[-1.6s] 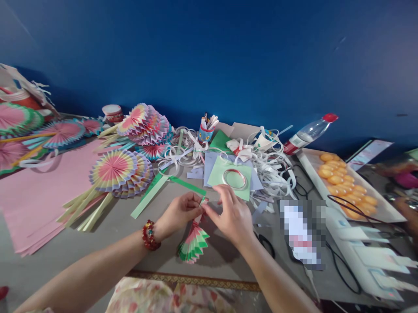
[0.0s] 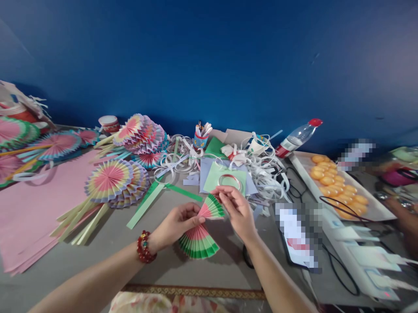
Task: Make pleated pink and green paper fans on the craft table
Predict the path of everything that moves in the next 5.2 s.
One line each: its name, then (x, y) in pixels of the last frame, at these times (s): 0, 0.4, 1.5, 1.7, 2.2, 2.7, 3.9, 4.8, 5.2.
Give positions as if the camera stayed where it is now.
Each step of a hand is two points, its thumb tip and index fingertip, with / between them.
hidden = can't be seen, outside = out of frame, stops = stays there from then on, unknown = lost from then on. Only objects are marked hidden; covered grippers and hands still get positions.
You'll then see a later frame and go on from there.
pink and green pleated paper fan: (201, 225) (203, 217) (207, 223) (204, 223) (201, 227) (200, 231) (200, 232) (196, 232) (197, 233)
left hand: (206, 217)/(206, 218) (202, 211)/(202, 209) (204, 217)/(209, 216) (202, 213)/(206, 218) (203, 217)/(201, 227) (203, 221)/(199, 232) (203, 222)/(198, 233) (204, 215)/(202, 230) (205, 217)/(201, 231)
right hand: (221, 194)/(217, 190) (228, 192)/(226, 187) (216, 208)/(209, 208) (209, 214)/(201, 215) (205, 214)/(214, 207) (211, 207)/(216, 185) (209, 204)/(215, 186) (208, 206)/(212, 192) (212, 202)/(214, 193)

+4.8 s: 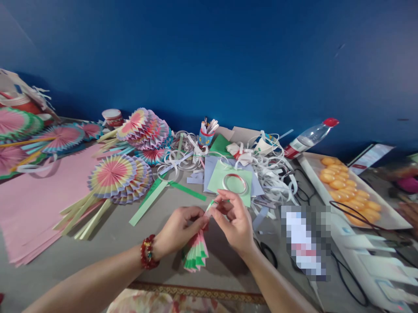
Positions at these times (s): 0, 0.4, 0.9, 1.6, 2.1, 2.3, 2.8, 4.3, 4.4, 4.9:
pink and green pleated paper fan: (200, 234) (201, 235) (201, 223) (206, 223) stops
left hand: (208, 216)/(206, 231) (210, 219)/(205, 232) (207, 213)/(207, 220) (201, 215)/(208, 216) (199, 217)/(206, 219) stops
right hand: (213, 208)/(218, 193) (217, 204)/(220, 194) (223, 203)/(227, 190) (212, 214)/(206, 213) stops

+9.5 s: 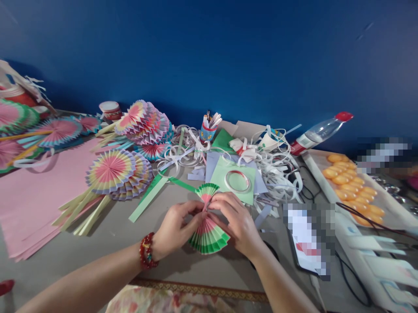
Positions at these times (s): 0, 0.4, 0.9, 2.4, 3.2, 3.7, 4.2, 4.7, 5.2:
pink and green pleated paper fan: (207, 219) (207, 219) (207, 219) (204, 215) (204, 204) (205, 205) (205, 206) (207, 210) (207, 211)
left hand: (203, 212)/(209, 213) (201, 216)/(206, 214) (202, 216)/(206, 214) (203, 208)/(206, 209) (201, 199)/(198, 197) (201, 200)/(199, 199) (201, 201)/(198, 200) (203, 205)/(199, 205) (204, 206)/(201, 206)
right hand: (212, 213)/(208, 211) (213, 211)/(209, 211) (214, 211)/(209, 211) (226, 208)/(224, 215) (244, 202)/(240, 201) (229, 215)/(225, 212) (232, 211)/(228, 211) (235, 210)/(231, 212) (236, 208)/(234, 211)

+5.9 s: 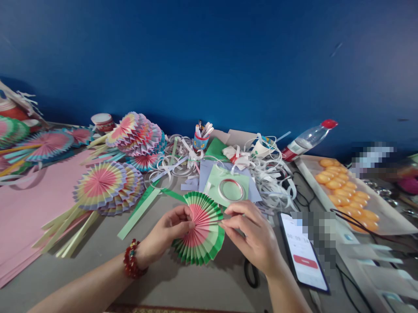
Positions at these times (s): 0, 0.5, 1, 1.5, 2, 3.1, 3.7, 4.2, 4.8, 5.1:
pink and green pleated paper fan: (198, 227) (198, 227) (198, 228) (196, 224) (193, 219) (195, 222) (198, 227) (199, 230) (197, 228) (196, 222)
left hand: (195, 222)/(192, 221) (195, 222)/(193, 220) (195, 224)/(192, 222) (194, 219)/(190, 218) (191, 214)/(189, 216) (194, 219)/(193, 217) (199, 224)/(198, 221) (200, 227)/(199, 225) (198, 224)/(196, 222) (195, 219)/(192, 219)
right hand: (228, 223)/(225, 227) (228, 224)/(228, 234) (228, 224)/(230, 234) (226, 227)/(227, 229) (224, 224)/(217, 224) (213, 220)/(208, 220) (208, 224)/(203, 228) (206, 227)/(203, 232) (212, 225)/(208, 231) (219, 222)/(217, 224)

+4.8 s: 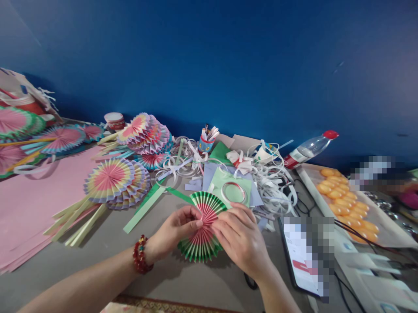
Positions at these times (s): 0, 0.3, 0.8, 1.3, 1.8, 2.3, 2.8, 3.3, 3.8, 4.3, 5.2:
pink and green pleated paper fan: (202, 225) (202, 220) (201, 218) (201, 216) (202, 215) (210, 218) (209, 226) (203, 225) (202, 232) (197, 232) (197, 234)
left hand: (203, 221)/(201, 220) (201, 216)/(197, 217) (198, 212)/(194, 213) (198, 211)/(194, 213) (199, 215)/(197, 210) (199, 223)/(204, 210) (201, 219)/(204, 209) (202, 217)/(204, 216) (202, 215)/(202, 206) (191, 225)/(199, 215) (227, 206)/(226, 205)
right hand: (217, 223)/(213, 228) (223, 221)/(221, 222) (234, 218)/(228, 221) (229, 222)/(227, 217) (231, 218)/(228, 222) (227, 222)/(237, 187) (226, 212)/(220, 198) (217, 219)/(213, 208) (229, 216)/(223, 212) (241, 205)/(234, 205) (242, 210)/(245, 207)

